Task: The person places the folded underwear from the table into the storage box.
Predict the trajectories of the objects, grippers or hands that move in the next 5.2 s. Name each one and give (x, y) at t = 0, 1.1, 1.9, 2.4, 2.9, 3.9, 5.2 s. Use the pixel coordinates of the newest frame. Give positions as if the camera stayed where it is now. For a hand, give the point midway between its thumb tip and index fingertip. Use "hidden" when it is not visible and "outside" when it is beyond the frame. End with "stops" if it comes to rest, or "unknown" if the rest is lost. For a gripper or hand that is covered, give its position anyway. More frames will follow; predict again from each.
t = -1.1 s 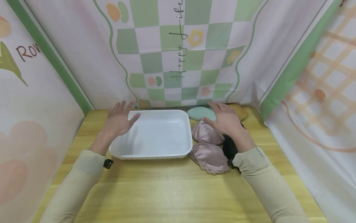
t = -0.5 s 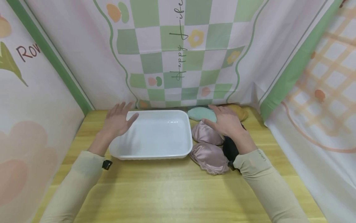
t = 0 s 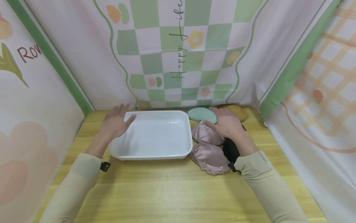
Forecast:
left hand: (139, 109) (133, 112) (130, 115) (129, 117) (129, 119) unknown
right hand: (215, 114) (217, 119) (217, 123) (217, 126) (218, 131) (218, 139) (218, 144)

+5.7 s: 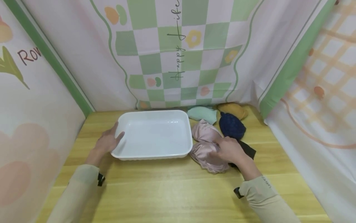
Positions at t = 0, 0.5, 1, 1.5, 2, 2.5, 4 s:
pink satin underwear with lace trim: (209, 157) (209, 157) (208, 156) (209, 153) (210, 149) (211, 143) (197, 129)
right hand: (220, 149) (218, 151) (217, 154) (219, 153) (222, 150) (225, 145) (210, 131)

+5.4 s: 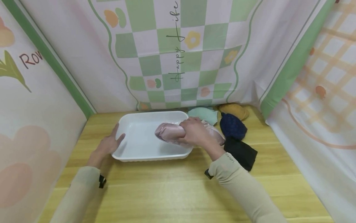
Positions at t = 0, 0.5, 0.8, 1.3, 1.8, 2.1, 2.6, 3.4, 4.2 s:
pink satin underwear with lace trim: (172, 133) (167, 138) (167, 142) (167, 146) (168, 145) stops
right hand: (187, 134) (182, 139) (182, 142) (180, 146) (180, 142) (181, 138) (185, 133) (193, 128) (203, 124)

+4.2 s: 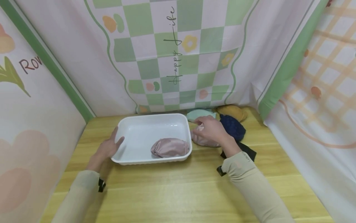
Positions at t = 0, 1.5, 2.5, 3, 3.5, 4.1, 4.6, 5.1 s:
folded pink satin underwear: (205, 138) (205, 138) (205, 135) (205, 135) (204, 134) (205, 132) (204, 128) (203, 125)
right hand: (201, 126) (212, 130) (215, 135) (215, 137) (215, 136) (216, 135) (216, 132) (217, 129)

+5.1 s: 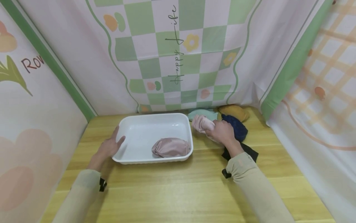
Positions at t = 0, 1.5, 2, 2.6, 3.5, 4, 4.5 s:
folded pink satin underwear: (204, 125) (191, 121) (180, 125) (171, 135) (169, 144) (172, 145) (172, 145)
right hand: (218, 130) (206, 126) (197, 132) (186, 138) (179, 144) (182, 133) (189, 128)

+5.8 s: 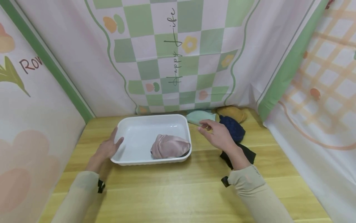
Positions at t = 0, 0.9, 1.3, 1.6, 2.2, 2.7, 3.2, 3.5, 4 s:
right hand: (205, 125) (219, 126) (225, 126) (229, 126) (239, 130) (247, 134) (252, 137) (251, 141) (249, 149)

